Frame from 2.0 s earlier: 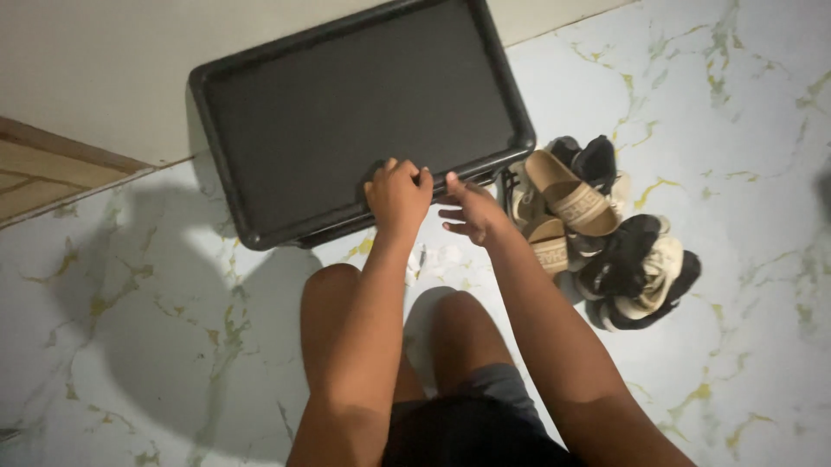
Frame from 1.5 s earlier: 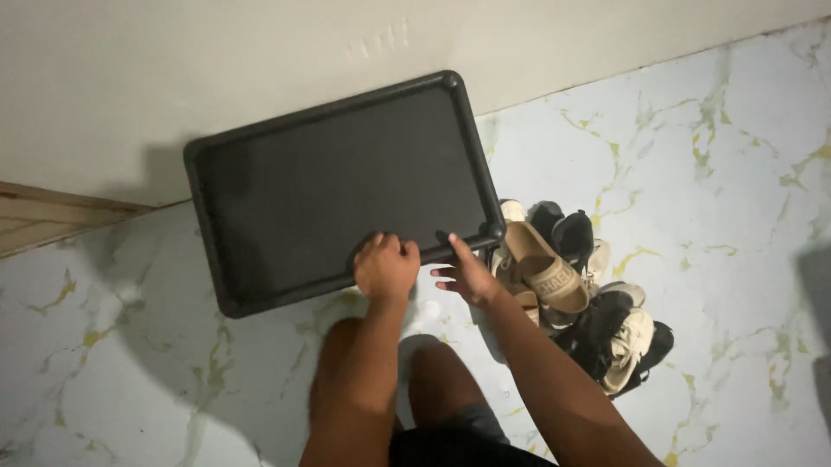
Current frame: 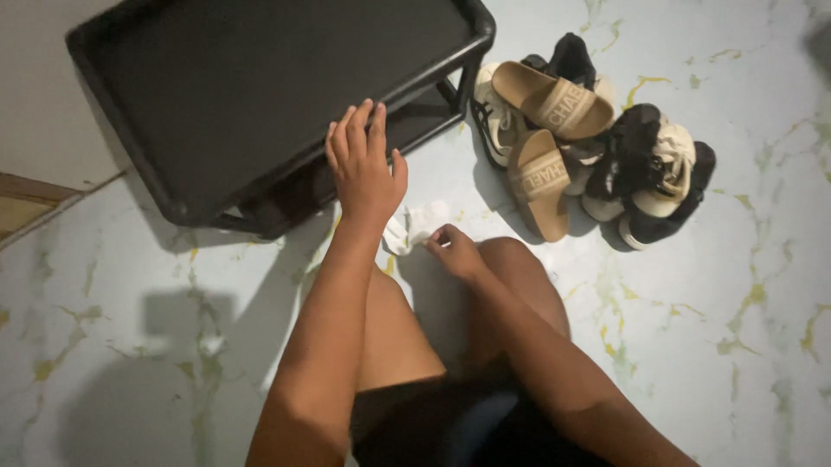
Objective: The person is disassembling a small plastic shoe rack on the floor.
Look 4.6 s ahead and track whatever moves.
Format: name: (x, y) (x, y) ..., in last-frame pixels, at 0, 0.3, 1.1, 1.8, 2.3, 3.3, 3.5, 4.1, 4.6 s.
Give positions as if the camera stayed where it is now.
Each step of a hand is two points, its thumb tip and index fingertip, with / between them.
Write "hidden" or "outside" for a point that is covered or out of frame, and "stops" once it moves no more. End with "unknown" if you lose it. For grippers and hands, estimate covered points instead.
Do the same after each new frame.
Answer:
black plastic shelf tray: (279, 78) (279, 78) (279, 78) (279, 78) (279, 78) (279, 107) (299, 121) (305, 116) (322, 114)
black plastic shelf tray: (344, 136) (344, 136) (344, 136) (344, 136) (344, 136) (280, 220) (290, 238) hidden hidden
black plastic tube: (467, 80) (467, 80) (467, 80) (467, 80) (467, 80) (458, 155) (462, 188) hidden hidden
black plastic tube: (234, 223) (234, 223) (234, 223) (234, 223) (221, 242) (194, 280) (195, 286) hidden hidden
small white tissue scrap: (426, 240) (441, 255) (442, 259) (423, 229) hidden hidden hidden hidden (491, 188)
left hand: (392, 155)/(380, 107) (411, 220)/(390, 192) (404, 233)/(400, 220) (418, 230)/(407, 218) (347, 171)/(338, 164) (273, 203)/(300, 204) (268, 213)/(295, 215) (372, 185)/(399, 203) (428, 175)/(450, 196)
right hand: (429, 245)/(437, 241) (432, 245)/(438, 245) (428, 250)/(434, 245) (433, 229)/(433, 232) (413, 149)/(407, 153) (401, 155)/(409, 169) (406, 184)/(413, 195) (449, 196)/(457, 190) (498, 184)/(510, 174)

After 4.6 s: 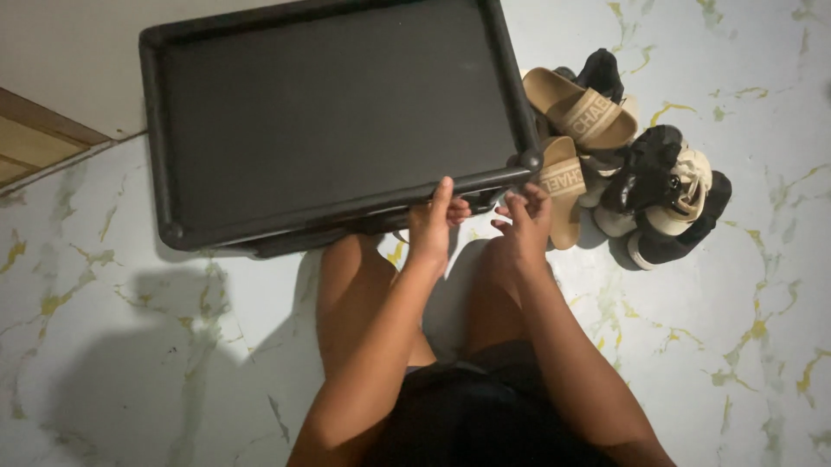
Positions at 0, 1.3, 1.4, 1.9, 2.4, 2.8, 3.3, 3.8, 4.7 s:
black plastic shelf tray: (340, 114) (319, 117) (321, 116) (333, 110) (336, 117) (327, 131) (300, 139) (302, 138) (305, 134)
black plastic tube: hidden hidden hidden (500, 176) (499, 183) (490, 195) hidden hidden hidden
left hand: (442, 183)/(461, 206) (400, 189)/(427, 204) (401, 188)/(426, 204) (419, 177)/(454, 190) (440, 182)/(462, 188) (481, 201)/(474, 193) (494, 198)/(480, 198) (494, 196)/(486, 202) (487, 224)/(478, 212)
right hand: (512, 198)/(524, 188) (486, 198)/(507, 180) (484, 205)/(504, 184) (485, 193)/(517, 170) (486, 208)/(503, 187) (479, 213)/(492, 202) (468, 215)/(463, 208) (463, 214)/(463, 209) (499, 216)/(501, 198)

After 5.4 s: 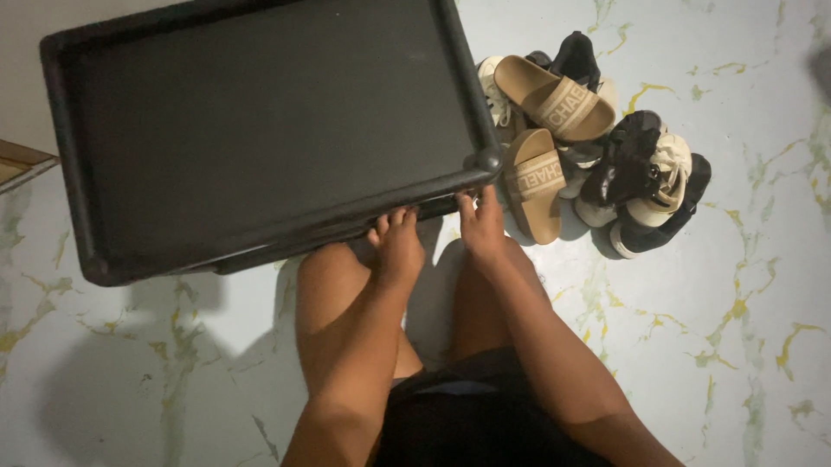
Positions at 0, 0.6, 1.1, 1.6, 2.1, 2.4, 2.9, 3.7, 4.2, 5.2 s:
black plastic shelf tray: (270, 132) (267, 142) (264, 140) (263, 141) (254, 141) (252, 136) (264, 135) (257, 139) (252, 150) (233, 141)
left hand: (410, 237)/(411, 209) (404, 227)/(410, 224) (459, 221)/(446, 206) (449, 185)/(458, 196) (426, 177)/(460, 180) (467, 180)/(468, 188) (492, 197)/(481, 196) (489, 196)/(479, 196) (499, 196)/(480, 185) (346, 254)/(323, 234)
right hand: (463, 195)/(466, 187) (458, 201)/(464, 191) (459, 205)/(466, 190) (452, 207)/(461, 192) (445, 200)/(459, 181) (443, 204)/(457, 190) (454, 193)/(442, 195) (440, 201)/(455, 186) (435, 210)/(448, 192) (398, 279)/(394, 263)

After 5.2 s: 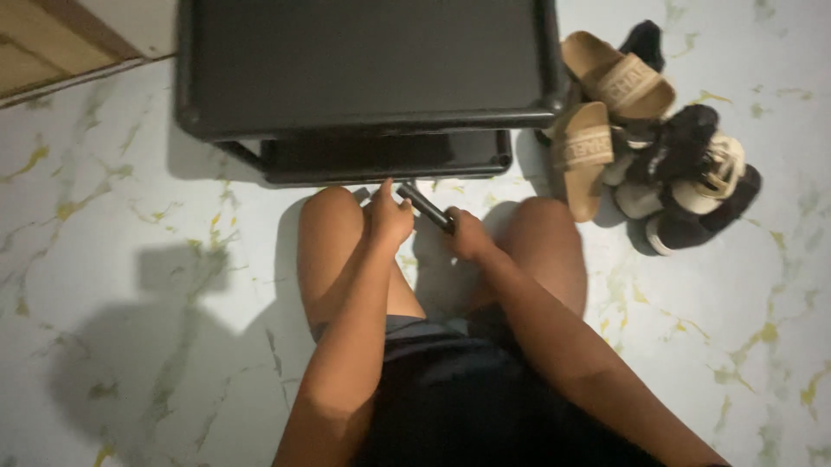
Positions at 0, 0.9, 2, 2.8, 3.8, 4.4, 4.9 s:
black plastic shelf tray: (370, 32) (370, 32) (370, 32) (390, 5) outside (501, 124) (511, 133)
black plastic tube: (243, 154) (243, 154) (292, 188) (279, 160) (296, 140) stops
left hand: (407, 196)/(388, 175) (350, 168)/(334, 162) (301, 172)/(287, 170) (293, 144)/(288, 151) (279, 178)/(259, 165) (310, 147)/(325, 124) (408, 194)/(412, 160)
right hand: (447, 235)/(446, 220) (403, 182)/(415, 183) (357, 183)/(367, 170) (367, 118)/(373, 123) (389, 128)/(400, 132) (578, 212)/(570, 211) (589, 196)/(590, 195)

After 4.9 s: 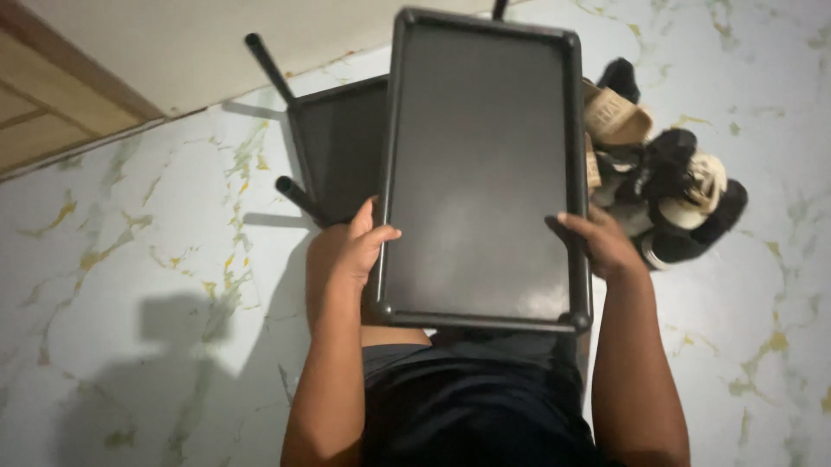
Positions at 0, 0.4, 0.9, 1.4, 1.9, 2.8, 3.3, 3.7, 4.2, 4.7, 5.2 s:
black plastic shelf tray: (486, 169) (619, 156) (708, 293) (710, 324) (723, 290) stops
black plastic tube: (303, 201) (303, 201) (303, 201) (303, 201) (303, 201) (303, 201) (303, 201) (299, 223) (282, 217) (323, 173) (326, 164)
black plastic tube: (270, 69) (270, 69) (270, 69) (270, 69) (270, 69) (270, 69) (270, 69) (270, 69) (270, 69) (270, 69) (289, 116)
left hand: (397, 231)/(399, 200) (518, 195)/(523, 157) (658, 264)/(661, 241) (635, 273)/(628, 239) (642, 285)/(626, 263) (565, 212)/(549, 191) (349, 185)/(339, 183) (297, 239)/(292, 230) (301, 233)/(307, 229) (310, 211)/(295, 206) (310, 139)/(280, 137)
right hand: (562, 218)/(564, 217) (691, 218)/(721, 219) (723, 380)/(728, 394) (713, 402)/(707, 414) (735, 374)/(737, 383) (612, 204)/(645, 186) (389, 184)/(398, 165) (308, 242)/(307, 215) (289, 233)/(293, 213) (327, 197)/(334, 201) (329, 178)/(330, 191)

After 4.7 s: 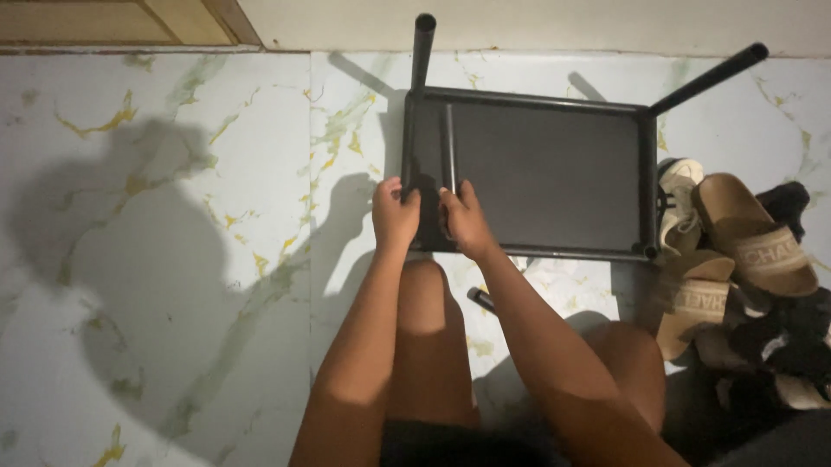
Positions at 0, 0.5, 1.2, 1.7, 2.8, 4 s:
black plastic tube: (449, 162) (459, 153) (469, 148) (512, 203) (549, 354) (576, 334)
black plastic tube: (422, 54) (434, 84) (435, 70) (526, 224) (551, 339) (583, 323)
left hand: (414, 192)/(398, 180) (449, 119)/(417, 103) (456, 113)/(448, 126) (527, 241)/(506, 237) (512, 347)/(527, 315) (594, 253)/(586, 222)
right hand: (444, 189)/(445, 193) (456, 171)/(447, 182) (464, 173)/(469, 175) (516, 258)/(513, 253) (547, 367)/(568, 336) (616, 246)/(626, 247)

